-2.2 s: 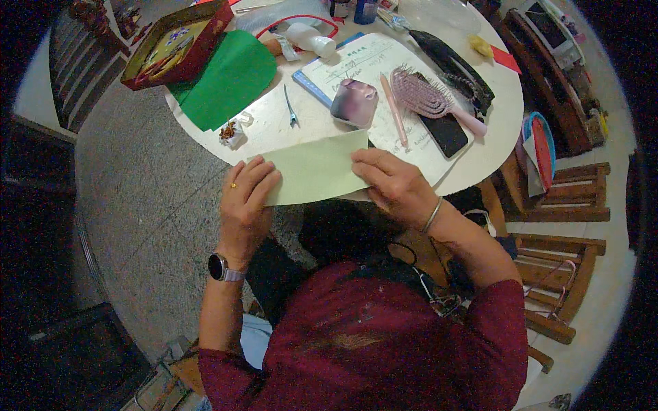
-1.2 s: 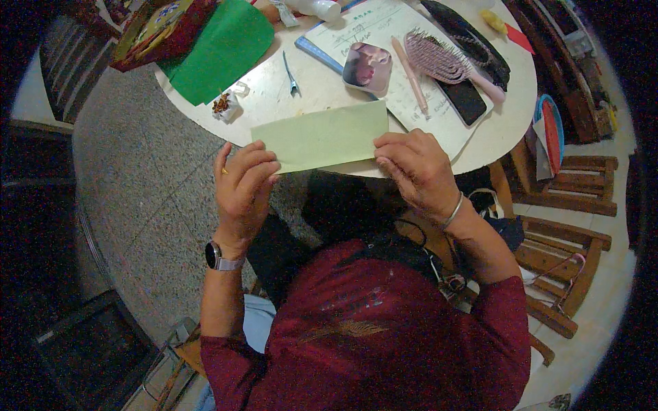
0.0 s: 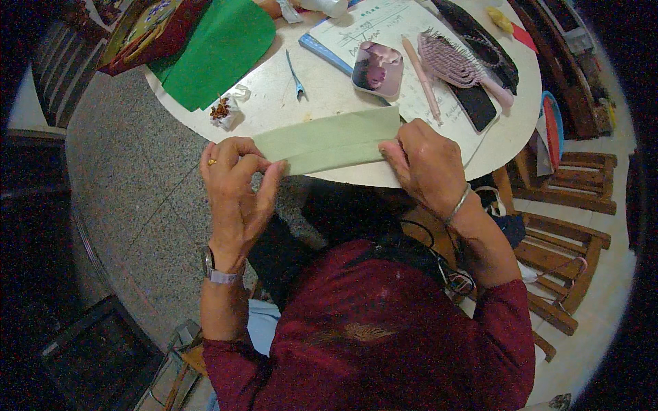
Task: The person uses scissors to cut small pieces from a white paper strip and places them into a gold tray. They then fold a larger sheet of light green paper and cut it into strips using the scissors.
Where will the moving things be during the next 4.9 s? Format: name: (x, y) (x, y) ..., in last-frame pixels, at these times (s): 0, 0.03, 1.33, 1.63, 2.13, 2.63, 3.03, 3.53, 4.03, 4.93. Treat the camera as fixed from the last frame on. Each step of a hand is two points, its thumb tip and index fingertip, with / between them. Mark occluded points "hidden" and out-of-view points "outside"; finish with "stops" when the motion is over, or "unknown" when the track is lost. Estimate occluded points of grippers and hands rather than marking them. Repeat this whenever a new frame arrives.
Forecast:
light green paper sheet: (325, 142) (325, 142) (326, 141) (328, 140) (326, 136) (329, 133) (328, 136) (330, 152) (330, 149) (337, 149)
left hand: (278, 168)/(266, 168) (278, 169)/(266, 168) (281, 162)/(271, 155) (298, 186)/(307, 166) (315, 194)/(343, 158) (319, 194)/(340, 159) (306, 182)/(318, 161) (300, 184)/(310, 175) (297, 176)/(292, 171) (293, 169)/(285, 167)
right hand: (386, 149)/(404, 143) (386, 150)/(404, 143) (387, 148)/(403, 146) (386, 149)/(402, 145) (384, 148)/(397, 140) (348, 220)/(352, 163) (375, 206)/(380, 157) (375, 194)/(382, 173) (380, 168)/(387, 161) (377, 162)/(394, 158)

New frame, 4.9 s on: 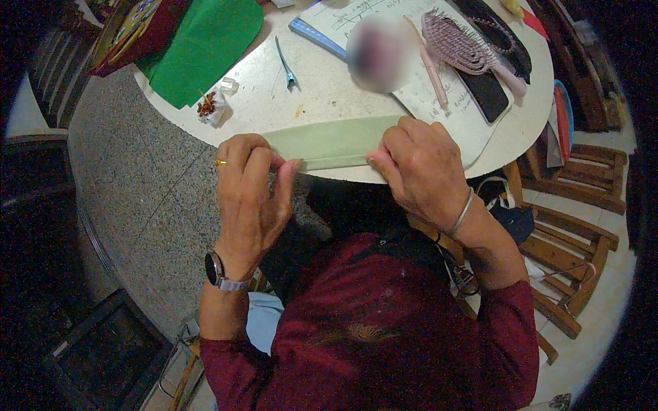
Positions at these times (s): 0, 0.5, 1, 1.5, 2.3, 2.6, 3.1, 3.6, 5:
light green paper sheet: (332, 143) (331, 143) (319, 145) (320, 145) (318, 141) (319, 141) (321, 139) (321, 135) (325, 134)
left hand: (287, 165)/(277, 164) (288, 166)/(276, 163) (272, 168)/(259, 169) (271, 165)/(255, 166) (263, 156)/(244, 158) (265, 156)/(251, 157) (264, 178)/(272, 157) (293, 188)/(317, 152) (307, 186)/(329, 156)
right hand: (377, 156)/(395, 151) (376, 157)/(393, 151) (375, 160)/(391, 151) (377, 161)/(393, 151) (377, 156)/(395, 152) (378, 159)/(393, 151) (375, 154)/(391, 150) (372, 154)/(385, 145) (359, 193)/(366, 150)

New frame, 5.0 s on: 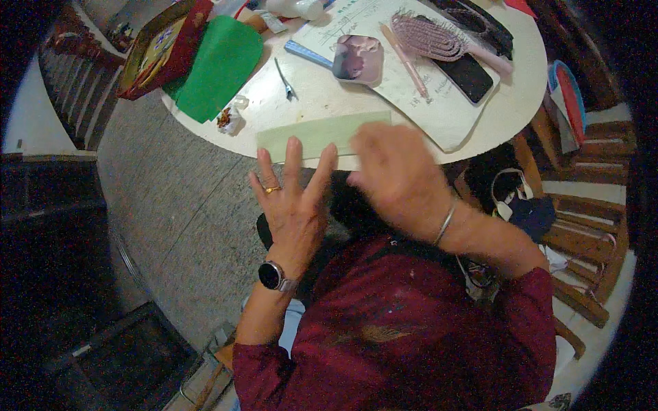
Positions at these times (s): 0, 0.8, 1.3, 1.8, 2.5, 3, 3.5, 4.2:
light green paper sheet: (323, 135) (324, 136) (326, 137) (329, 163) (241, 202) (224, 234) (260, 234) (269, 228)
red-handled scissors: (149, 71) (149, 71) (149, 71) (149, 71) (149, 71) (149, 71) (145, 72) (158, 53)
left hand: (315, 185)/(330, 155) (297, 188)/(312, 152) (268, 188)/(278, 155) (282, 181)/(284, 172) (266, 240)/(243, 224) (251, 242)/(244, 238) (272, 258)/(267, 253) (279, 255)/(274, 249)
right hand: (357, 184)/(357, 143) (376, 192)/(358, 156) (379, 191)/(359, 153) (378, 177)/(373, 173) (290, 203)/(286, 200) (224, 238)/(220, 227) (140, 72)/(156, 57) (152, 59)/(165, 48)

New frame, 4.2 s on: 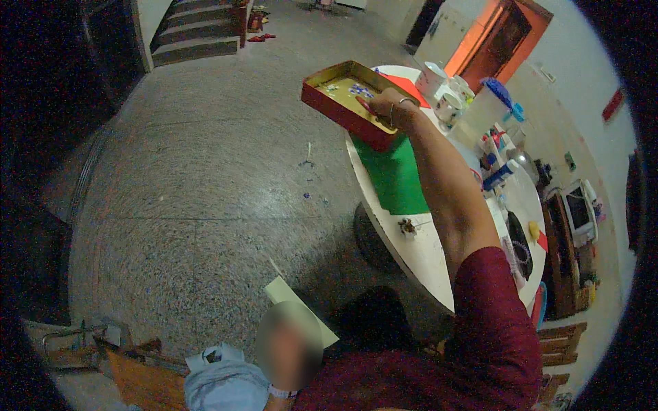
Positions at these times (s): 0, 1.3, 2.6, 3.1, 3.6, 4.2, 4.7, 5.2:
light green paper sheet: (302, 308) (311, 313) (348, 308) (354, 303) (350, 299) (353, 297) (357, 301) (360, 301)
red-handled scissors: (365, 104) (387, 124) (400, 364) (397, 360) (393, 358) stops
left hand: (297, 336)/(294, 328) (303, 341)/(297, 328) (366, 345)/(337, 306) (369, 345)/(346, 305) (366, 341)/(343, 302) (369, 341)/(346, 301) (374, 345)/(353, 306) (370, 338)/(353, 305)
right hand: (357, 101)/(372, 108) (395, 142)/(393, 136) (402, 383)/(392, 362) (396, 379)/(386, 356) (394, 376)/(386, 356) stops

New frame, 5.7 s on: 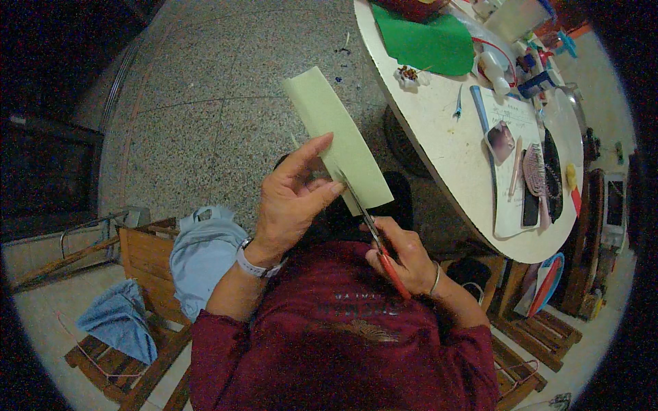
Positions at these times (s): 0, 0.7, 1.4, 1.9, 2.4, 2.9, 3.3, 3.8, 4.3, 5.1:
light green paper sheet: (339, 139) (341, 143) (349, 150) (353, 155) (355, 158) (360, 165) (356, 164) (361, 168) stops

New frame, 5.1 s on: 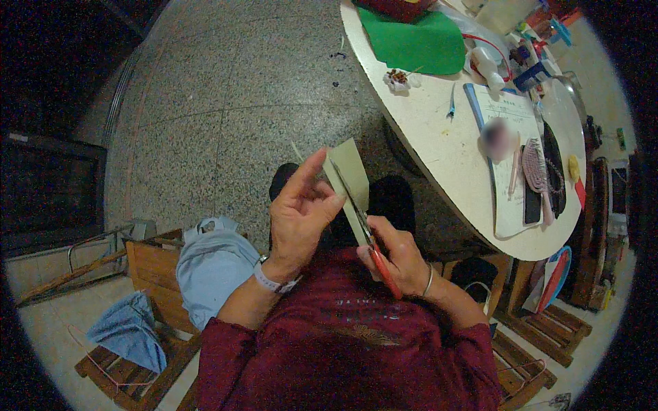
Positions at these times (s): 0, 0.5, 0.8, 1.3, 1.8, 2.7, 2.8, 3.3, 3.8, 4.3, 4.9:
light green paper sheet: (353, 177) (351, 178) (359, 180) (371, 195) (392, 189) (468, 157) (468, 157) (468, 157) (468, 157) (468, 157) hidden
red-handled scissors: (366, 229) (365, 228) (366, 227) (364, 229) (392, 221) (487, 179) (462, 182) (458, 205) (457, 223) (455, 218) (498, 159)
narrow light green paper strip: hidden hidden hidden hidden (379, 203) (436, 156) (427, 155) (398, 202) (395, 240) (393, 237) (426, 158)
left hand: (340, 198)/(320, 152) (343, 198)/(321, 151) (344, 200)/(333, 158) (345, 202)/(344, 167) (370, 181)/(371, 151) (429, 123)/(428, 111) (419, 127)/(419, 117) (360, 182)/(360, 178) (343, 235)/(345, 231) (338, 238)/(339, 230) outside
right hand: (358, 250)/(363, 223) (357, 247)/(361, 221) (357, 246)/(361, 221) (356, 248)/(359, 223) (388, 237)/(390, 220) (468, 196)/(474, 172) (447, 207)/(453, 180) (442, 225)/(454, 201) (445, 241)/(459, 219) (447, 233)/(457, 211) (478, 184)/(483, 158)

